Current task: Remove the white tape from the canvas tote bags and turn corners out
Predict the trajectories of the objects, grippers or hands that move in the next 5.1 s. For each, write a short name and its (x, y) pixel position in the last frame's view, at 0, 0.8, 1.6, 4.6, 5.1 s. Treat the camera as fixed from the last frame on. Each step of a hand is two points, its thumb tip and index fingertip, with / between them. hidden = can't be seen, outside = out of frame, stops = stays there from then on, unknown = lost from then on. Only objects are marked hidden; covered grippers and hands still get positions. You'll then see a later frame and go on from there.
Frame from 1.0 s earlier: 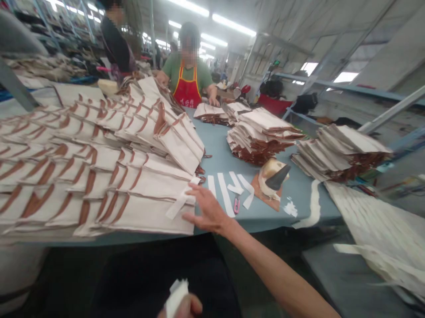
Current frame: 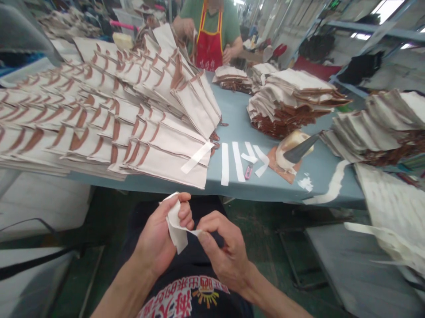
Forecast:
bunch of white tape strips: (175, 224) (189, 246) (189, 218) hidden hidden
white tape strip: (187, 231) (190, 229) (200, 217) (208, 169) (220, 174)
left hand: (180, 198)/(188, 199) (195, 218)/(203, 227) (205, 215)/(202, 234) unknown
right hand: (200, 231)/(198, 243) (213, 199)/(197, 217) (202, 224)/(200, 226) (207, 180)/(208, 178) (235, 146)/(218, 159)

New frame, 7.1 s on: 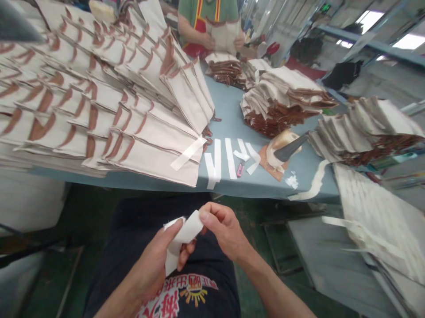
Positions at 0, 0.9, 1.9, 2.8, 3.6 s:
bunch of white tape strips: (173, 247) (171, 234) (178, 241) (214, 254) (207, 220)
white tape strip: (188, 230) (175, 239) (186, 221) (247, 196) (226, 194)
left hand: (187, 219)/(194, 239) (180, 207)/(182, 220) (189, 221)/(185, 243) (217, 296)/(216, 267) (228, 226)/(225, 244)
right hand: (198, 211)/(202, 227) (185, 244)/(190, 251) (180, 238)/(183, 225) (261, 156)/(254, 177) (239, 163)/(234, 181)

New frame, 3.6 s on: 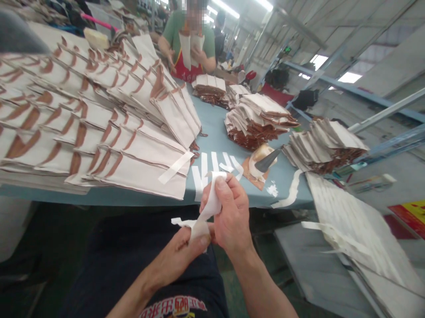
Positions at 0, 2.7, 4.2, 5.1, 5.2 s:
bunch of white tape strips: (194, 230) (139, 246) (142, 235) (138, 232) (139, 231)
white tape strip: (211, 203) (171, 169) (177, 168) stops
left hand: (212, 234)/(212, 253) (139, 225)/(159, 228) (132, 216)/(149, 202) (130, 215)/(144, 205) (129, 216)/(143, 205)
right hand: (218, 176)/(216, 192) (169, 164)/(168, 152) (152, 254)/(160, 246) (164, 248)/(156, 246) (163, 249)/(156, 247)

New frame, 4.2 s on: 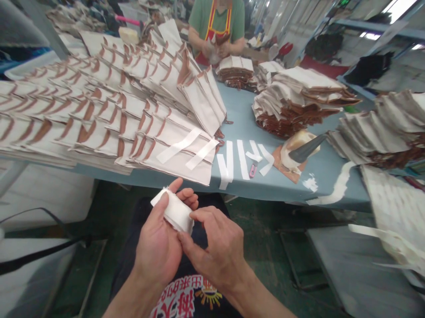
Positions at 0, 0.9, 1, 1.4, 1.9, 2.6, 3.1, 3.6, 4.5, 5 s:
bunch of white tape strips: (174, 210) (171, 207) (171, 207) (171, 213) (174, 213) (156, 203) (176, 215) (189, 230) (187, 211) (186, 209)
white tape strip: hidden hidden hidden (177, 217) (177, 213) (183, 211) (199, 202) (190, 224) (192, 214) (192, 212)
left hand: (165, 194)/(179, 182) (163, 193)/(174, 184) (162, 193)/(174, 184) (158, 195)/(171, 185) (151, 196)/(161, 183) (152, 187)/(166, 182) (189, 204)/(194, 213) (194, 215)/(206, 217) (197, 222)/(206, 220) (198, 218)/(206, 223)
right hand: (184, 228)/(190, 223) (193, 225)/(186, 222) (193, 226)/(187, 223) (202, 225)/(198, 219) (198, 232)/(195, 221) (211, 217)/(214, 227) (217, 189)/(214, 199) (211, 216)/(209, 218) (193, 227)/(196, 220) (202, 217)/(205, 225)

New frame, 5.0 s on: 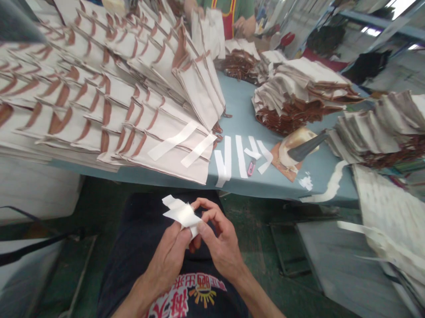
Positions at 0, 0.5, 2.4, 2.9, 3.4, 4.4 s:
bunch of white tape strips: (181, 213) (188, 227) hidden hidden (150, 226) (171, 226)
white tape strip: (188, 217) (206, 211) (145, 115) (140, 112) (143, 123) (143, 123)
left hand: (194, 223)/(202, 226) (203, 229)/(208, 248) unknown
right hand: (198, 222)/(201, 230) (217, 196)/(211, 206) (164, 115)/(154, 115) (158, 132)/(133, 127) (182, 136)/(174, 137) (187, 230)/(176, 221)

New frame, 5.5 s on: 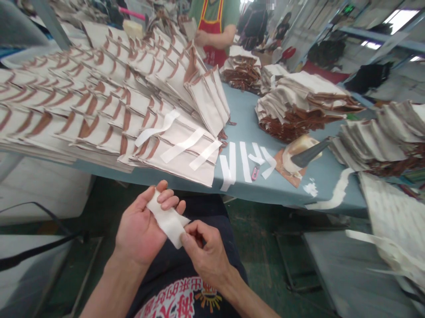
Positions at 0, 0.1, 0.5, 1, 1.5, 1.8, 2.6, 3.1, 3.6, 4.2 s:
bunch of white tape strips: (168, 219) (165, 219) (161, 205) (165, 218) (170, 218) (169, 220) (165, 214) (171, 209) (169, 208) (172, 213)
white tape strip: (171, 223) (169, 223) (189, 219) (185, 232) (190, 232) (186, 228) (184, 231) (185, 230) (181, 228) (182, 235)
left hand: (156, 192)/(162, 187) (154, 191)/(165, 188) (177, 197)/(181, 200) (185, 225)/(183, 231) (185, 233)/(185, 237) (188, 228)/(183, 233) (179, 217)/(180, 215) (184, 213)/(187, 212) (181, 209)/(186, 211) (185, 219)/(188, 218)
right hand: (180, 235)/(185, 246) (181, 234)/(188, 248) (208, 215)/(211, 236) (213, 205)/(217, 231) (220, 201)/(206, 222) (207, 212)/(205, 205) (202, 218)/(198, 227) (202, 210)/(196, 221) (193, 210)/(190, 220) (193, 212)/(189, 220)

